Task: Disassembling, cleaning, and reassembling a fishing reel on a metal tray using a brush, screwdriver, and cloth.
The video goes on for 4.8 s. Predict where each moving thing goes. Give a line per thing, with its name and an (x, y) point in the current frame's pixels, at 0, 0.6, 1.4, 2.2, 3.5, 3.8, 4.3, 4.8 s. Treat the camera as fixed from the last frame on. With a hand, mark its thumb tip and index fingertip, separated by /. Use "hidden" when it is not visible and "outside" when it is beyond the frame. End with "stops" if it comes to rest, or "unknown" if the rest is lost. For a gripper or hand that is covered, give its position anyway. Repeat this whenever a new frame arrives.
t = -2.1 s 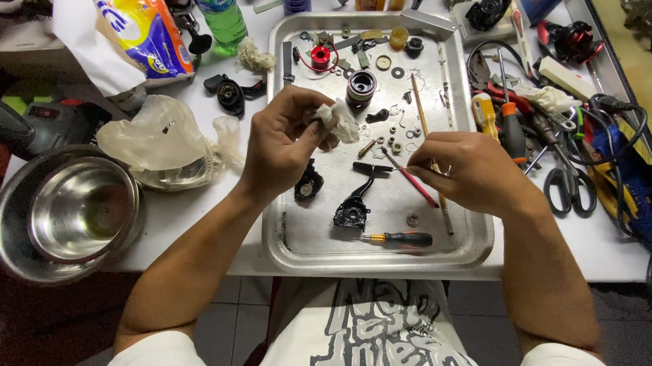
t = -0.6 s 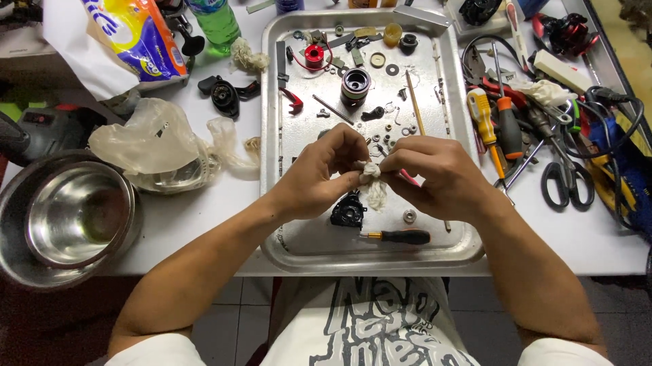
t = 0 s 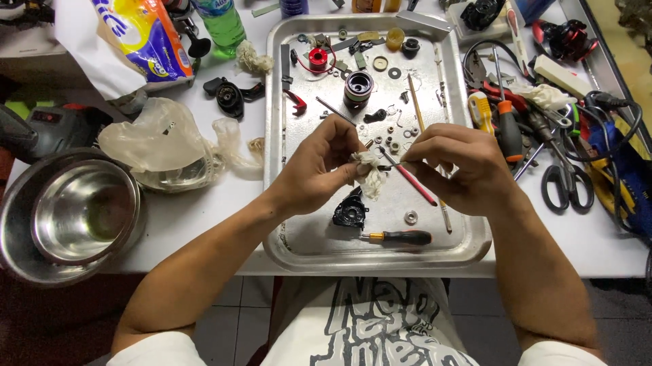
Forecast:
small crumpled white tissue: (369, 172) (390, 182) (377, 156) (373, 169) (370, 179) (373, 170) (371, 166) (366, 182)
thin metal pin: (388, 167) (391, 160) (394, 151) (386, 167) hidden hidden hidden hidden
left hand: (366, 166)/(360, 149) (379, 173)/(378, 164) (366, 156)/(368, 131) (369, 164)/(371, 138) (371, 171)/(377, 168) (369, 170)/(376, 160) (367, 165)/(373, 156) (367, 174)/(370, 173)
right hand: (405, 159)/(402, 165) (394, 163)/(392, 162) (400, 148)/(401, 147) (385, 165)/(386, 158) (388, 168)/(373, 171) (389, 168)/(384, 173) (390, 163)/(381, 166) (384, 173)/(372, 179)

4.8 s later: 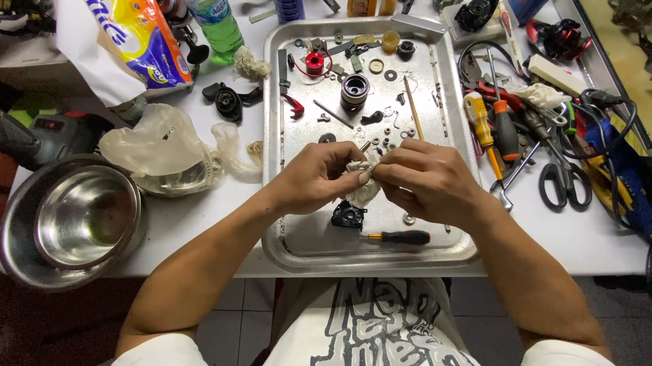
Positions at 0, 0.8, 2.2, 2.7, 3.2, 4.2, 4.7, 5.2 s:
small crumpled white tissue: (364, 182) (362, 177) (370, 169) (372, 173) (373, 165) (374, 162) (369, 167) (368, 155)
left hand: (364, 175)/(367, 173) (368, 174)/(367, 171) (373, 182)/(374, 164) (365, 175)/(370, 176) (361, 169)/(369, 165) (369, 168)/(375, 153) (366, 176)/(370, 171) (361, 163)/(368, 149)
right hand: (380, 173)/(369, 179) (383, 171)/(382, 174) (378, 167)/(376, 173) (380, 171)/(373, 175) (383, 162)/(377, 163) (383, 158)/(376, 162) (378, 163)/(369, 157) (392, 162)/(383, 164)

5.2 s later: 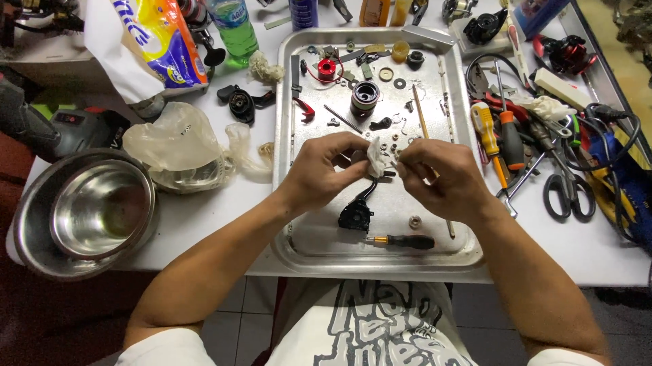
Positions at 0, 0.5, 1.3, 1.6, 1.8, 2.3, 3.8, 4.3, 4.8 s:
small crumpled white tissue: (377, 159) (375, 164) (374, 179) (376, 172) (375, 172) (380, 163) (379, 165) (378, 181) (381, 170)
left hand: (371, 166)/(378, 153) (371, 165)/(378, 164) (371, 176)/(373, 174) (377, 178)/(375, 179) (376, 177)/(375, 181) (379, 166)/(382, 162) (376, 167)/(380, 182) (382, 183)/(377, 194) (378, 184)/(384, 165)
right hand: (401, 166)/(392, 167) (394, 167)/(383, 171) (387, 174)/(384, 175) (394, 170)/(387, 176) (396, 171)/(387, 176) (395, 171)/(393, 177) (396, 173)/(389, 178) (390, 176)/(383, 178) (394, 165)/(388, 164)

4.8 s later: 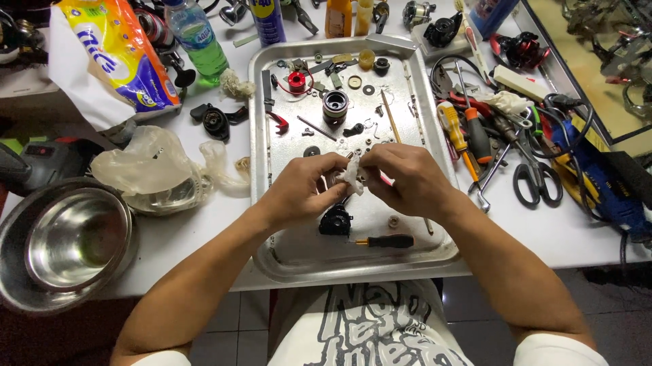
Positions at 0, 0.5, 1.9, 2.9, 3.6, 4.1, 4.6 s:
small crumpled white tissue: (352, 175) (352, 181) (346, 162) (351, 166) (348, 180) (343, 171) (327, 142)
left hand: (351, 189)/(355, 170) (345, 185)/(350, 178) (345, 167)/(347, 157) (349, 172)/(349, 163) (343, 185)/(349, 183) (336, 176)/(342, 175) (324, 150)/(326, 144)
right hand: (365, 169)/(359, 169) (360, 177)/(358, 180) (360, 174)/(355, 180) (364, 171)/(357, 175) (362, 177)/(349, 181) (382, 162)/(371, 163) (387, 169)/(385, 165)

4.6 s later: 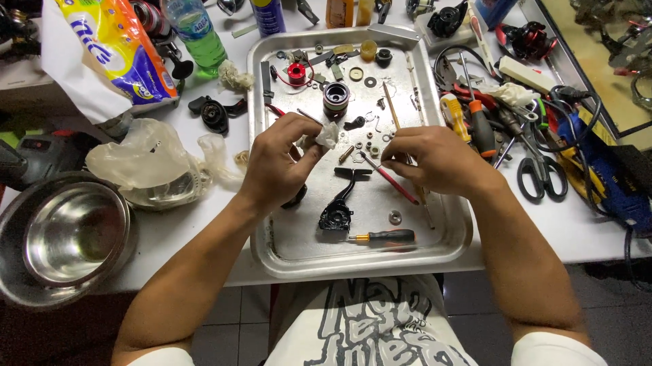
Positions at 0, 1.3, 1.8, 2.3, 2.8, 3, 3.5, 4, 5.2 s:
small crumpled white tissue: (327, 135) (504, 82) (503, 104) stops
left hand: (325, 144)/(326, 138) (333, 150)/(330, 128) (308, 130)/(307, 119) (294, 123)/(289, 122) (275, 115)/(273, 103) (278, 116)/(281, 111) (288, 121)/(284, 111) (286, 130)/(278, 124) (283, 119)/(278, 121)
right hand: (389, 163)/(387, 159) (509, 77)/(516, 80) (486, 117)/(497, 103) (464, 81)/(472, 84) (384, 171)/(381, 160) (410, 131)/(408, 123) (390, 128)/(383, 122) (332, 120)/(326, 117) (311, 124)/(308, 114)

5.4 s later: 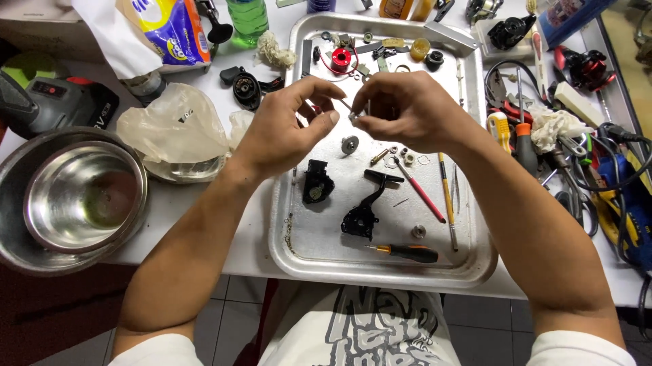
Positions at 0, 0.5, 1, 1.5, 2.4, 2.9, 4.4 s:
small crumpled white tissue: (550, 128) (550, 128) (550, 128) (550, 128) (561, 127) (471, 150) (434, 204)
stained crumpled white rag: (565, 123) (565, 123) (565, 123) (565, 123) (572, 119) (471, 167) (440, 207)
small metal slider block: (354, 118) (377, 124) (379, 127) (376, 126) (380, 192) (405, 196) (410, 207)
left hand: (339, 117)/(344, 99) (379, 143)/(369, 111) (377, 137)/(381, 111) (369, 137)/(373, 120) (385, 205)/(372, 182) (400, 213)/(403, 195) (406, 220)/(412, 198)
right hand: (354, 127)/(354, 116) (383, 127)/(376, 120) (388, 130)/(376, 123) (398, 123)/(383, 126) (568, 114)/(583, 117) (490, 153)/(486, 140) (408, 226)/(422, 156)

